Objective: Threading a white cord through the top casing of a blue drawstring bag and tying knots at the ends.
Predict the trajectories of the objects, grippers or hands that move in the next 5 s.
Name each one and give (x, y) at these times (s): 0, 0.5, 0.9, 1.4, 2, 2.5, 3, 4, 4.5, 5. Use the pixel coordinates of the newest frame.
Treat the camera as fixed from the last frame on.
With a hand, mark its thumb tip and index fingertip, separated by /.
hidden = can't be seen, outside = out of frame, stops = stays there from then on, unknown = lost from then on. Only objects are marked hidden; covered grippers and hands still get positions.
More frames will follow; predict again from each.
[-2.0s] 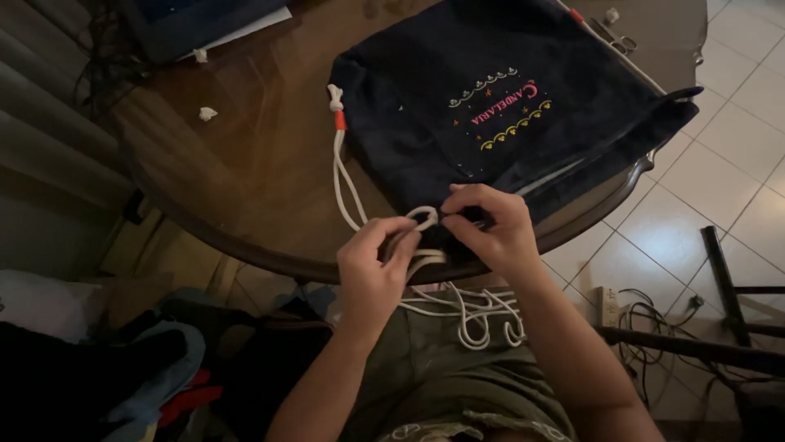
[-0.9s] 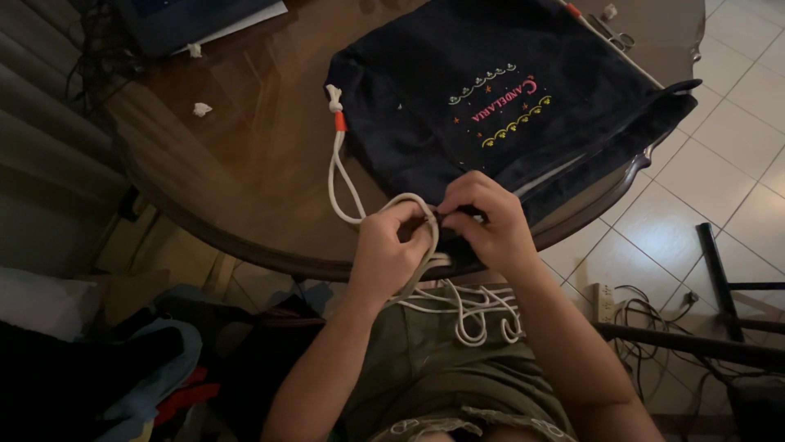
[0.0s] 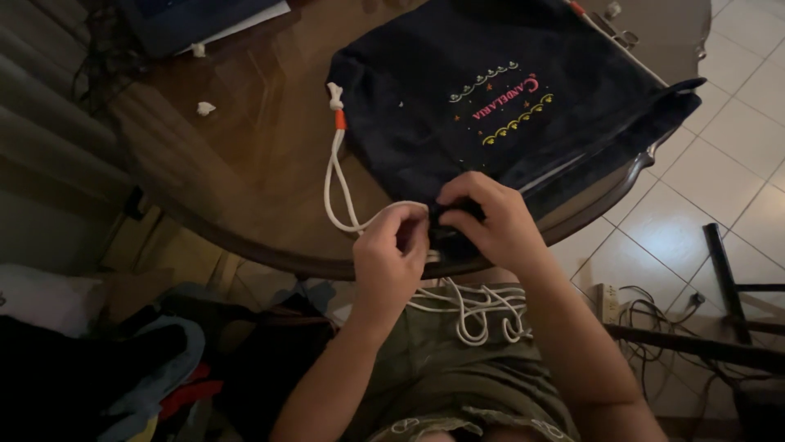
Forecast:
dark blue drawstring bag: (503, 104) (506, 106) (504, 102) (492, 108) (487, 109) (488, 109) (489, 111) (488, 108) stops
white drawstring cord: (399, 205) (399, 207) (371, 209) (368, 269) (343, 199) (343, 198) (342, 203) (329, 206) (341, 208) (338, 205)
left hand: (422, 211)/(425, 206) (421, 219)/(429, 219) (425, 214)/(426, 188) (396, 193)/(401, 186) (397, 211)/(396, 203) (405, 222)/(406, 214) (404, 220)/(404, 209) (398, 215)/(394, 213) (414, 225)/(411, 221) (398, 219)/(401, 216)
right hand: (440, 215)/(439, 198) (435, 227)/(438, 219) (433, 207)/(442, 191) (417, 201)/(420, 184) (412, 214)/(419, 201) (409, 215)/(411, 212) (423, 205)/(417, 204) (412, 218)/(423, 211) (414, 222)/(420, 220) (423, 212)/(436, 205)

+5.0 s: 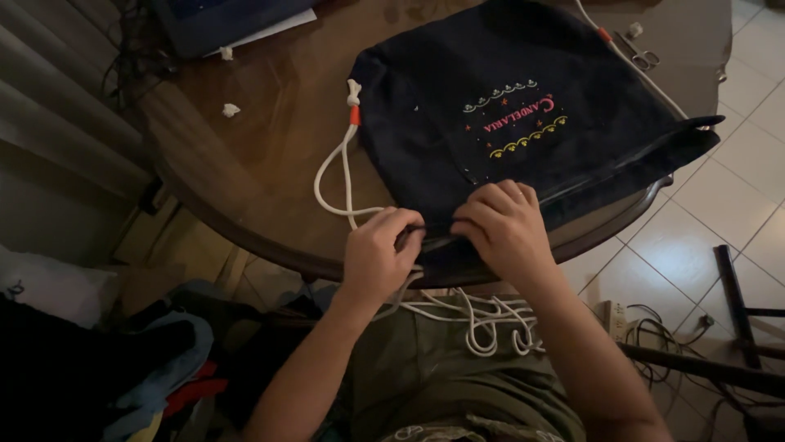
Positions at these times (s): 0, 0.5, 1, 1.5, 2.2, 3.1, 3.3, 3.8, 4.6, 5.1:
white drawstring cord: (362, 211) (370, 211) (363, 179) (307, 162) (344, 164) (336, 163) (335, 164) (320, 151) stops
left hand: (420, 227)/(424, 225) (435, 230)/(436, 227) (378, 188)/(362, 158) (255, 135)/(250, 124) (447, 203)/(452, 184) (447, 213)/(453, 203) (432, 223)/(444, 202) (425, 220)/(428, 204) (418, 217)/(414, 214) (419, 220)/(417, 206)
right hand: (445, 222)/(458, 215) (440, 227)/(444, 227) (424, 203)/(429, 200) (466, 194)/(468, 191) (472, 193)/(475, 185) (457, 210)/(465, 210) (463, 207)/(468, 208) (433, 207)/(439, 205) (433, 217)/(446, 214) (445, 209)/(454, 206)

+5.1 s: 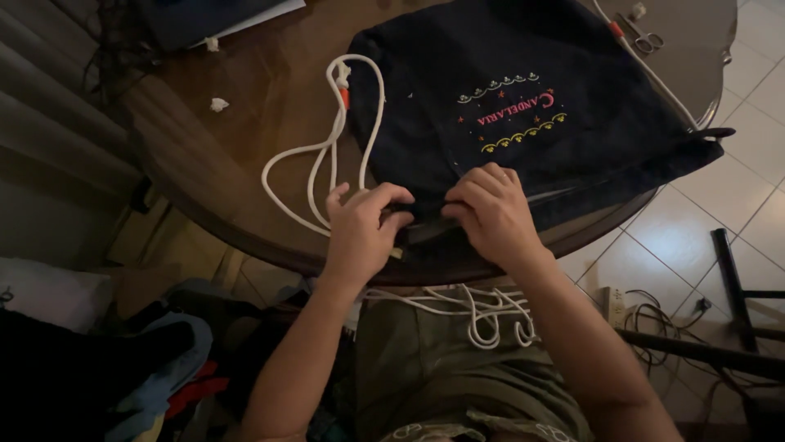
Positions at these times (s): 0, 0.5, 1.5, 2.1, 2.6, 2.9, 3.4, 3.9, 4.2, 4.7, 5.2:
left hand: (413, 215)/(411, 201) (423, 209)/(421, 207) (435, 223)/(429, 198) (431, 213)/(435, 210) (429, 212)/(430, 211) (430, 213)/(434, 211) (414, 228)/(426, 205) (433, 216)/(434, 210) (442, 217)/(445, 213) (432, 223)/(434, 212) (447, 220)/(446, 223)
right hand: (440, 204)/(449, 200) (445, 207)/(458, 205) (444, 210)/(456, 203) (453, 210)/(460, 204) (451, 216)/(457, 204) (452, 214)/(464, 209) (453, 214)/(461, 208) (461, 213)/(472, 205) (451, 219)/(460, 214) (449, 221)/(452, 214) (457, 230)/(465, 222)

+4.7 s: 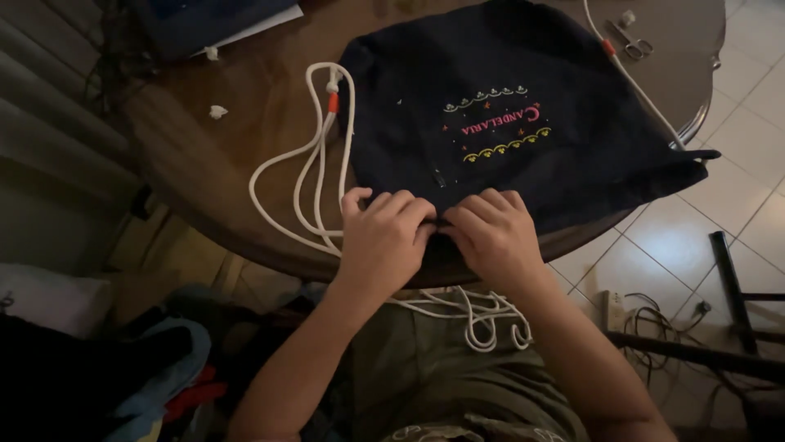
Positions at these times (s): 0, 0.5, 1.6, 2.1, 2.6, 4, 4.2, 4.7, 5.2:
white drawstring cord: (297, 151) (299, 151) (284, 144) stops
left hand: (428, 227)/(430, 217) (443, 225)/(442, 227) (416, 219)/(425, 208) (423, 222)/(425, 223) (424, 234)/(424, 210) (422, 228)/(424, 219) (423, 235)/(428, 204) (445, 222)/(446, 221) (416, 220)/(421, 204)
right hand: (445, 226)/(448, 218) (453, 234)/(461, 227) (434, 215)/(436, 210) (445, 224)/(452, 217) (443, 231)/(453, 228) (461, 223)/(464, 221) (458, 219)/(458, 216) (470, 222)/(473, 220) (476, 214)/(476, 214)

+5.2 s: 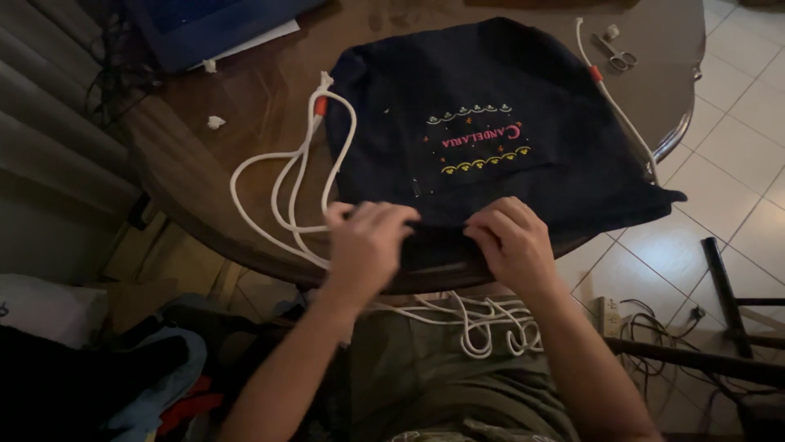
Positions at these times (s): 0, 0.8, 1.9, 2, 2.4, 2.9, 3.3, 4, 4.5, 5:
dark blue drawstring bag: (483, 142) (474, 146) (473, 145) (474, 146) (475, 145) (478, 145) (476, 144) (476, 146) (465, 147) (476, 146)
white drawstring cord: (285, 155) (275, 149) (275, 150) (276, 150) (276, 149) (279, 149) (277, 148) (278, 149) (267, 147) (273, 153)
left hand: (410, 227)/(415, 212) (434, 227)/(433, 224) (442, 229)/(443, 231) (442, 233)/(443, 236) (438, 233)/(441, 236) (443, 235)/(446, 233) (444, 234)/(448, 234) (446, 235)/(446, 237) (433, 227)/(434, 215) (446, 229)/(452, 228)
right hand: (469, 221)/(469, 221) (448, 232)/(455, 231) (450, 237)/(458, 230) (451, 236)/(457, 228) (462, 234)/(470, 228) (468, 232)/(476, 228) (465, 235)/(476, 230) (450, 242)/(461, 241) (445, 222)/(454, 223) (468, 230)/(479, 221)

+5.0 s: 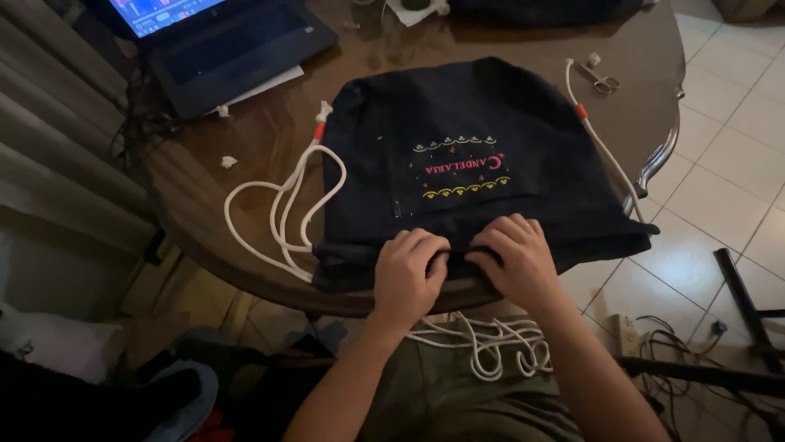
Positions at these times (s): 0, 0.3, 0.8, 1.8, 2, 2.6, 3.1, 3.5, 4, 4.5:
left hand: (443, 252)/(449, 250) (452, 255)/(454, 255) (393, 241)/(396, 215) (455, 254)/(458, 252) (453, 253)/(456, 248) (458, 252)/(459, 246) (459, 252)/(459, 251) (462, 254)/(459, 253) (449, 248)/(449, 238) (456, 257)/(456, 250)
right hand: (465, 251)/(475, 243) (462, 254)/(471, 254) (459, 237)/(472, 236) (466, 254)/(475, 253) (458, 251)/(467, 255) (464, 248)/(475, 245) (470, 254)/(482, 253) (460, 255)/(477, 259) (454, 236)/(465, 236) (483, 253)/(489, 242)

